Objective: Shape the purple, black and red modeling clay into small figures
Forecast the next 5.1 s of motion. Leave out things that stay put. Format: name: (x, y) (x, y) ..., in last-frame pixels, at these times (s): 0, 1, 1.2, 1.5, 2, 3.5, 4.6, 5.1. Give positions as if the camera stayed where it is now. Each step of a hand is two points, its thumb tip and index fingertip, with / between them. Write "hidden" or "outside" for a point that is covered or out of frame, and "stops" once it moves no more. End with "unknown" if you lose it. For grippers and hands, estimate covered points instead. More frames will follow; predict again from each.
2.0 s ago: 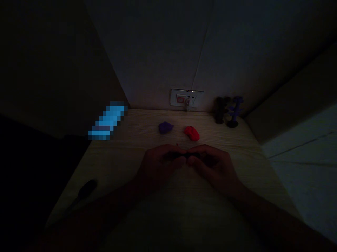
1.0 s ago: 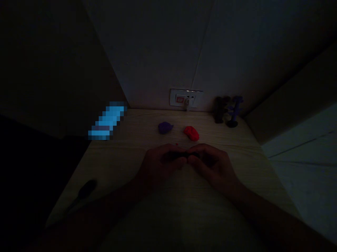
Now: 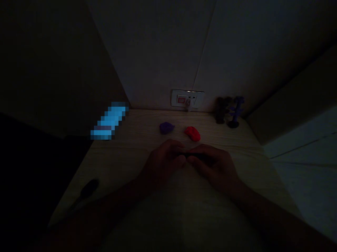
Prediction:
left hand: (187, 158)/(185, 152) (186, 158)/(183, 156) (186, 159)/(183, 155) (186, 158)/(183, 155) (186, 158)/(182, 155) (189, 159)/(183, 153) (192, 162)/(187, 155) (188, 156)/(195, 155)
right hand: (187, 158)/(186, 155) (186, 161)/(186, 154) (187, 160)/(187, 157) (188, 161)/(187, 154) (189, 159)/(187, 153) (188, 161)/(188, 154) (187, 161)/(192, 160) (184, 164)/(195, 163)

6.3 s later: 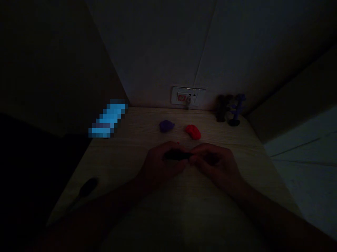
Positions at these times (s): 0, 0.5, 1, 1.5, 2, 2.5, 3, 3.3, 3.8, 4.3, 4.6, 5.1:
black clay roll: (183, 155) (186, 154) (185, 156) (185, 152) (185, 151) (186, 151) (190, 161) (190, 163) (189, 164) (191, 167) (192, 162) (191, 161)
left hand: (186, 161)/(186, 152) (190, 161)/(185, 155) (188, 158)/(187, 152) (189, 157)/(188, 152) (186, 150)/(189, 152) (189, 153)/(192, 155) (190, 161)/(192, 172) (192, 165)/(195, 175) (195, 169)/(196, 173) (195, 169)/(197, 171) (193, 162)/(195, 167) (192, 162)/(190, 170)
right hand: (188, 159)/(190, 155) (192, 158)/(191, 155) (192, 161)/(188, 154) (191, 162)/(186, 152) (193, 160)/(187, 150) (194, 160)/(187, 149) (191, 159)/(191, 162) (190, 163)/(190, 160) (192, 164)/(192, 158) (195, 164)/(189, 158) (195, 165)/(190, 158) (194, 166)/(194, 163)

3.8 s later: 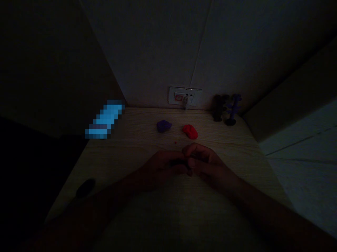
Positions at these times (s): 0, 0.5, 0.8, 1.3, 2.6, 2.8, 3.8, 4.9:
black clay roll: (185, 163) (188, 166) (188, 161) (187, 161) (183, 150) (184, 152) (181, 167) (176, 180)
purple clay lump: (164, 126) (164, 126) (164, 126) (164, 126) (164, 126) (164, 126) (169, 127) (178, 114)
left hand: (191, 169)/(193, 172) (191, 168)/(194, 170) (189, 162)/(192, 166) (189, 161)/(187, 169) (180, 153)/(181, 147) (176, 148)/(177, 145) (172, 129)/(166, 129) (182, 104)/(180, 120)
right hand: (189, 163)/(188, 157) (191, 163)/(186, 157) (192, 164)/(187, 157) (191, 165)/(191, 162) (186, 154)/(187, 146) (185, 155)/(185, 151) (178, 161)/(176, 153) (186, 121)/(183, 130)

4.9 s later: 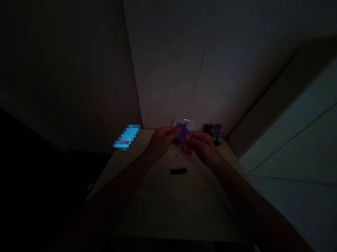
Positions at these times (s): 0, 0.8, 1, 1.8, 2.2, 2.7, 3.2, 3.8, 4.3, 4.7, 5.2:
purple clay lump: (181, 134) (182, 158) (185, 163) (184, 166) (184, 155) (185, 151) (184, 151) (182, 156) (184, 160) (183, 176) (183, 176)
left hand: (182, 129)/(181, 138) (180, 146)/(179, 163) (184, 150)/(181, 165) (183, 153)/(179, 164) (186, 155)/(181, 166) (186, 155)/(180, 168) (186, 157)/(178, 168) (182, 150)/(177, 170) (182, 153)/(175, 173) (189, 165)/(177, 177) (188, 162)/(180, 174)
right hand: (184, 137)/(183, 143) (186, 153)/(183, 167) (187, 152)/(186, 165) (186, 154)/(190, 167) (190, 154)/(186, 161) (185, 155)/(184, 167) (184, 157)/(184, 167) (184, 158)/(185, 171) (188, 156)/(187, 167) (186, 173)/(196, 184) (186, 161)/(190, 174)

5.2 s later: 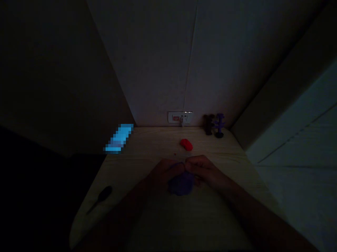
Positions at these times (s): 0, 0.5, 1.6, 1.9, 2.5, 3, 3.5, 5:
black clay roll: hidden (177, 172) (177, 172) (177, 172) (177, 172) (177, 172) (177, 172) (182, 152)
purple clay lump: (181, 180) (157, 145) (163, 149) (163, 149) (167, 148) (175, 163) (175, 157) (161, 148)
left hand: (185, 163)/(178, 178) (154, 135)/(158, 147) (161, 139)/(162, 149) (162, 139)/(162, 150) (166, 140)/(166, 150) (177, 152)/(174, 163) (170, 145)/(170, 147) (177, 155)/(176, 149)
right hand: (184, 163)/(190, 176) (176, 154)/(174, 154) (183, 142)/(184, 141) (187, 143)/(185, 142) (189, 138)/(186, 140) (178, 151)/(180, 158) (183, 148)/(180, 144) (183, 158)/(183, 151)

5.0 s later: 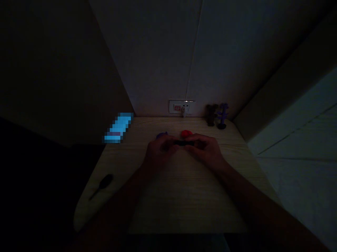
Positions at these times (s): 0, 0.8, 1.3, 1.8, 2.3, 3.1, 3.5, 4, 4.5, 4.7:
black clay roll: (184, 143) (180, 140) (178, 144) (179, 146) (180, 147) (185, 152) (183, 151) (182, 149) stops
left hand: (178, 146)/(177, 139) (174, 142)/(173, 138) (180, 146)/(180, 143) (183, 150)/(180, 144) (185, 151)/(180, 145) (185, 153)/(183, 149) (185, 147)/(181, 151) (184, 143)/(181, 150) (184, 141)/(182, 150) (187, 145)/(184, 145)
right hand: (184, 148)/(185, 141) (185, 145)/(186, 137) (183, 149)/(184, 140) (184, 149)/(186, 145) (186, 146)/(185, 146) (188, 154)/(188, 151) (184, 153)/(184, 149) (186, 147)/(184, 146) stops

